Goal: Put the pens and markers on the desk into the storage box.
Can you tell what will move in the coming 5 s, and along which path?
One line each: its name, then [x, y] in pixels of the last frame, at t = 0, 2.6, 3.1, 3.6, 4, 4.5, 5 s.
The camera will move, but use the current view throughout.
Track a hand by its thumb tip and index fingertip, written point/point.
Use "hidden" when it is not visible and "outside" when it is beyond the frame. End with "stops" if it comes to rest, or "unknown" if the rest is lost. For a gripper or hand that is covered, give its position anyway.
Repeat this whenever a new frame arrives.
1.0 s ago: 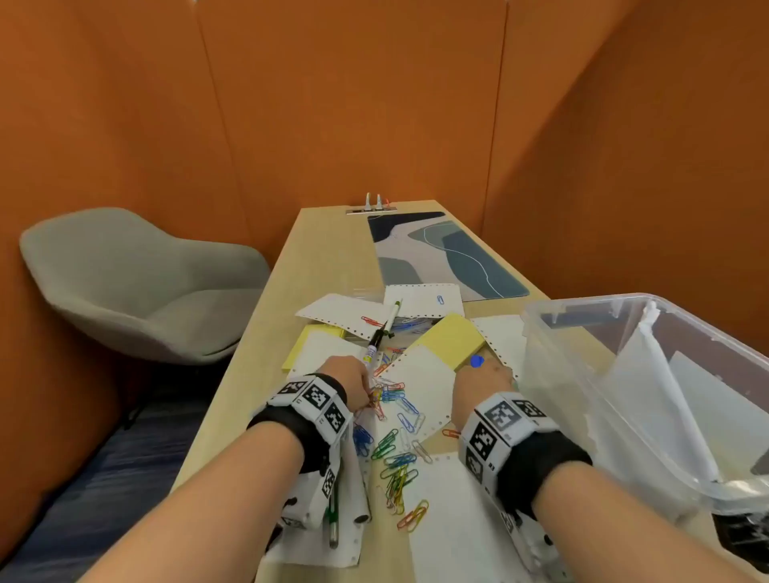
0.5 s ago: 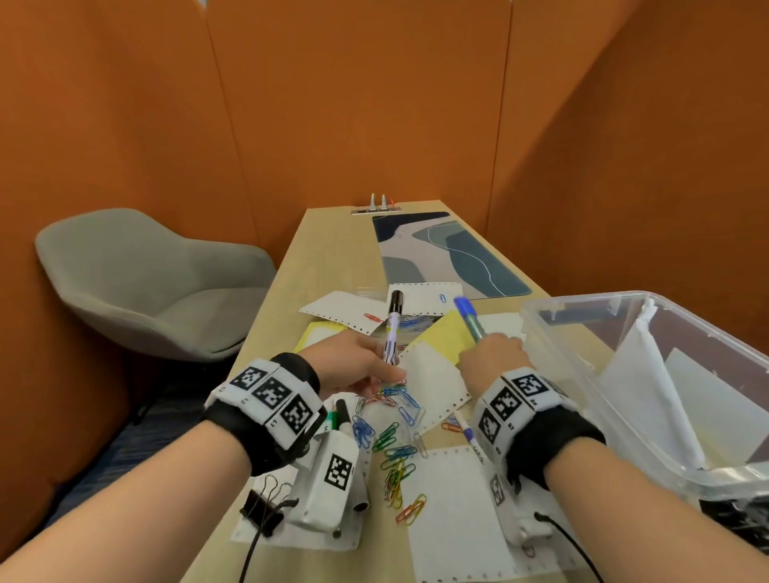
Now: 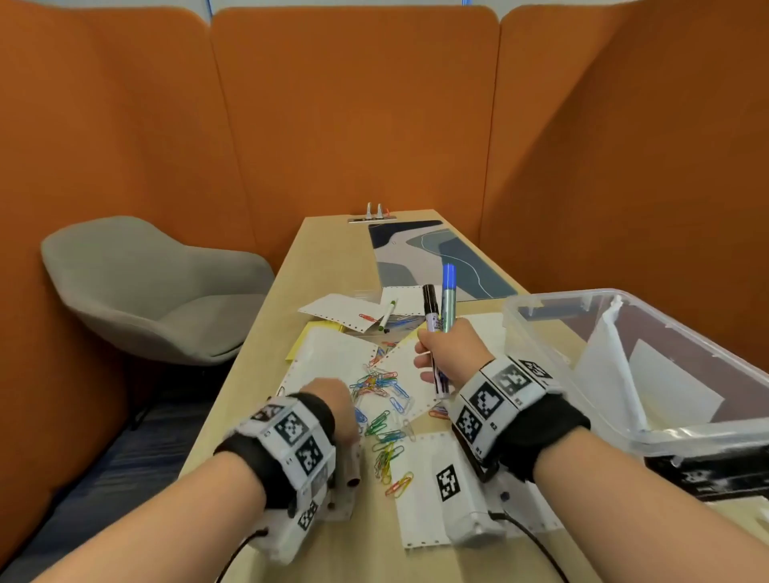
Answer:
black-capped marker with purple label: [434, 331] [618, 411] hidden hidden hidden hidden hidden
green pencil: [333, 434] [333, 434] [333, 434] [372, 469] [418, 378] [441, 411] [438, 389]
white pen with blue band: [459, 438] [459, 438] [458, 413] [447, 338] [447, 322] [438, 310] [439, 317]
white pen with teal band: hidden hidden [351, 411] [378, 382] [450, 307] [450, 303] [435, 314]

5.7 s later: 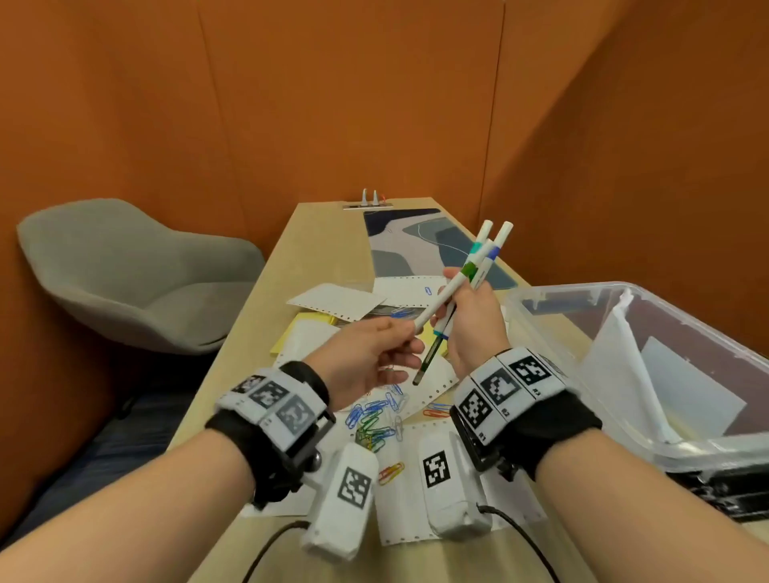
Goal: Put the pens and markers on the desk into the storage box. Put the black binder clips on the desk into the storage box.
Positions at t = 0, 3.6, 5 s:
black binder clip: [257, 486] [257, 486] [348, 370]

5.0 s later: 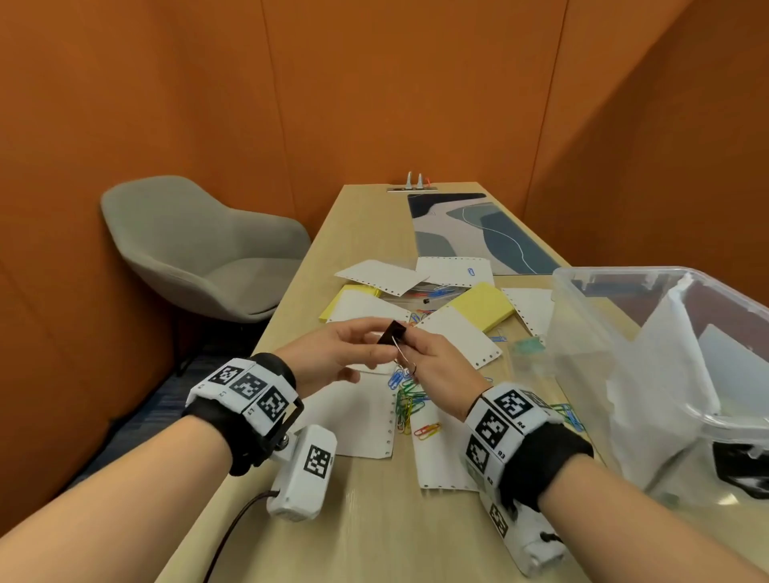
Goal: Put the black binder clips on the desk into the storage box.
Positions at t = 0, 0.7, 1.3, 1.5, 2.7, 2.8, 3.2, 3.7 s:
black binder clip: [392, 334] [366, 331] [418, 381] [417, 390] [467, 358] [468, 355] [483, 341] [471, 360]
black binder clip: hidden hidden [319, 377] [368, 368] [413, 314] [417, 324] [450, 324] [438, 339]
left hand: [397, 355]/[410, 329] [401, 365]/[369, 331] [316, 355]/[316, 367] [366, 338]/[370, 352] [386, 255]/[402, 264] [381, 261]/[403, 275] [412, 268]/[421, 271] [426, 264]/[432, 259]
right hand: [393, 339]/[370, 332] [380, 339]/[382, 356] [397, 327]/[417, 345] [379, 327]/[386, 345] [423, 333]/[415, 315] [425, 333]/[418, 317] [486, 275]/[485, 288] [427, 293]/[431, 328]

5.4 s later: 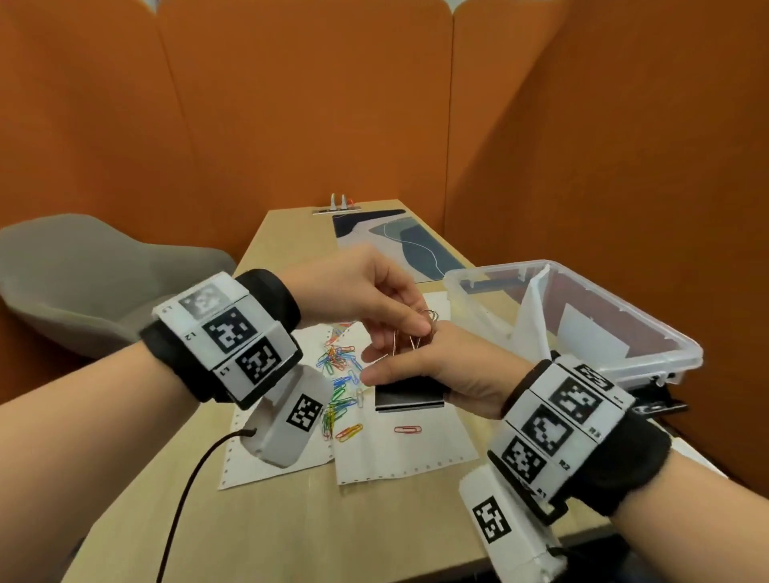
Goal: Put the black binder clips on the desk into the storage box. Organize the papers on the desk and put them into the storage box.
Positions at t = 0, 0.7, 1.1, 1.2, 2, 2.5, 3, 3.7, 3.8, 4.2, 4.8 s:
black binder clip: [410, 392] hidden hidden hidden [478, 375] hidden hidden hidden hidden hidden hidden
white perforated paper sheet: [270, 457] [270, 457] [270, 457] [270, 457] [270, 457] [279, 436] [233, 382] [332, 352] [338, 349] [278, 298] [284, 310]
white perforated paper sheet: [400, 439] [400, 439] [400, 439] [400, 439] [400, 439] [389, 435] [389, 437] [399, 402] [378, 355] [330, 309] [285, 382]
white perforated paper sheet: [312, 345] [312, 345] [312, 345] [312, 345] [312, 345] [312, 345] [289, 327] [314, 359] [318, 363] [332, 381] [332, 381]

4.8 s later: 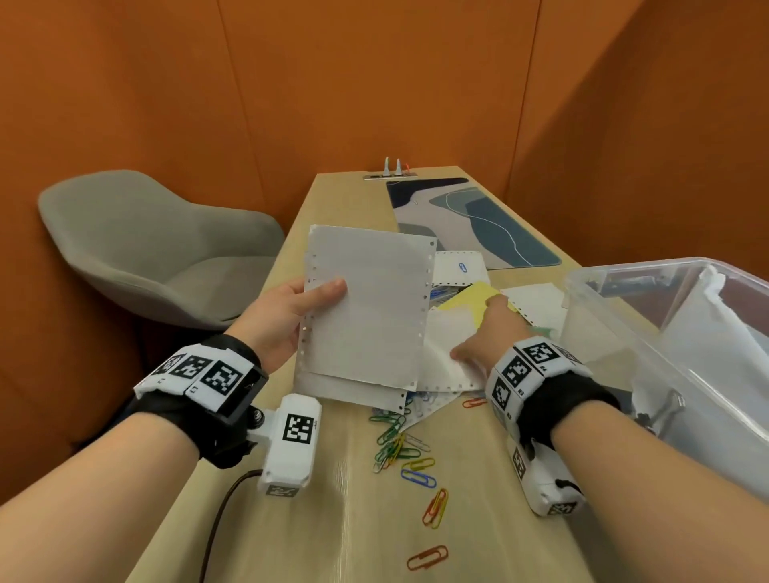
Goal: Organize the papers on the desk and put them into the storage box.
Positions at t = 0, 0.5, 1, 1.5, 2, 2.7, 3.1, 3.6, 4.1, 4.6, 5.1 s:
white perforated paper sheet: [365, 310] [421, 312] [385, 255] [386, 303] [316, 267] [339, 286] [349, 293] [358, 261] [305, 263] [313, 268] [335, 275]
white perforated paper sheet: [449, 351] [442, 331] [440, 341] [407, 385] [351, 325] [342, 370] [347, 375] hidden hidden hidden hidden
white perforated paper sheet: [537, 304] [537, 304] [537, 304] [537, 304] [544, 297] [511, 321] [491, 253] [376, 272] [314, 265] [321, 267] [336, 273]
white perforated paper sheet: [377, 276] [377, 276] [377, 276] [377, 276] [377, 276] [377, 276] [381, 277] [385, 278] [388, 279] [388, 273] [398, 239]
left hand: [343, 282]/[356, 279] [415, 291]/[413, 266] [356, 246]/[350, 221] [367, 282]/[371, 269] [289, 252]/[286, 242] [312, 262]/[318, 257] [329, 265]/[334, 260] [346, 246]/[347, 239] [285, 235]/[281, 239] [294, 243]/[293, 242] [324, 247]/[322, 240]
right hand: [454, 351]/[493, 309] [443, 267]/[450, 272] [460, 299]/[439, 286] [425, 280]/[410, 290] [494, 324]/[510, 301] [520, 312]/[528, 306] [506, 267]/[519, 243] [415, 217]/[410, 216] [397, 282]/[413, 269] [386, 298]/[414, 277] [408, 251]/[410, 255]

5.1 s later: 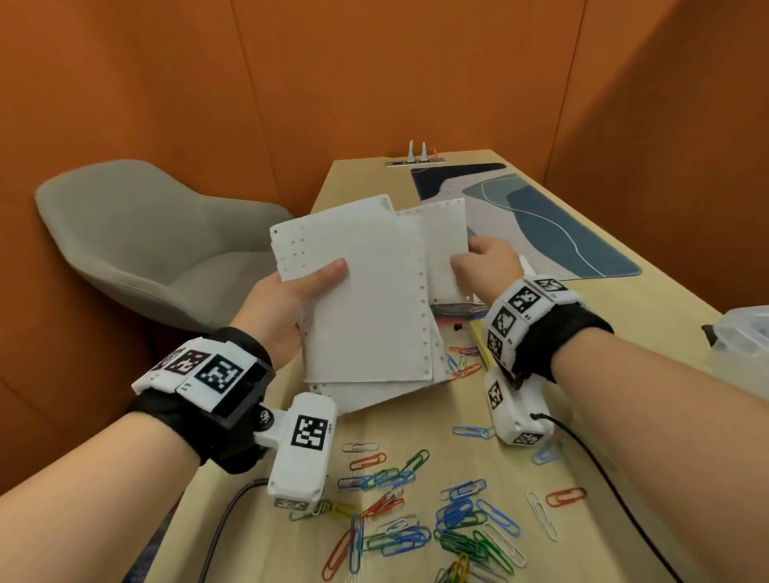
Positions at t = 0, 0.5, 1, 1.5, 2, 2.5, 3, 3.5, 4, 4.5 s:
white perforated paper sheet: [361, 298] [355, 275] [324, 254] [311, 273] [336, 293] [408, 321] [459, 491] [481, 489] [411, 468] [483, 525]
white perforated paper sheet: [440, 246] [374, 281] [337, 266] [326, 281] [346, 302] hidden hidden hidden hidden hidden
white perforated paper sheet: [500, 279] [500, 279] [481, 271] [480, 277] [458, 247] [459, 324] hidden hidden hidden hidden
left hand: [347, 266]/[344, 252] [354, 251]/[337, 225] [316, 236]/[307, 220] [295, 249]/[289, 233] [319, 259]/[318, 244] [387, 290]/[379, 240] [460, 372]/[392, 303] [428, 339]/[447, 388] [285, 221]/[345, 308] [269, 278]/[328, 317]
right hand: [454, 264]/[455, 268] [454, 229]/[450, 249] [428, 303]/[460, 306] [411, 301]/[450, 297] [480, 259]/[470, 259] [487, 256]/[443, 269] [488, 361]/[513, 334] [558, 326]/[525, 353] [451, 496]/[475, 357] outside/[467, 460]

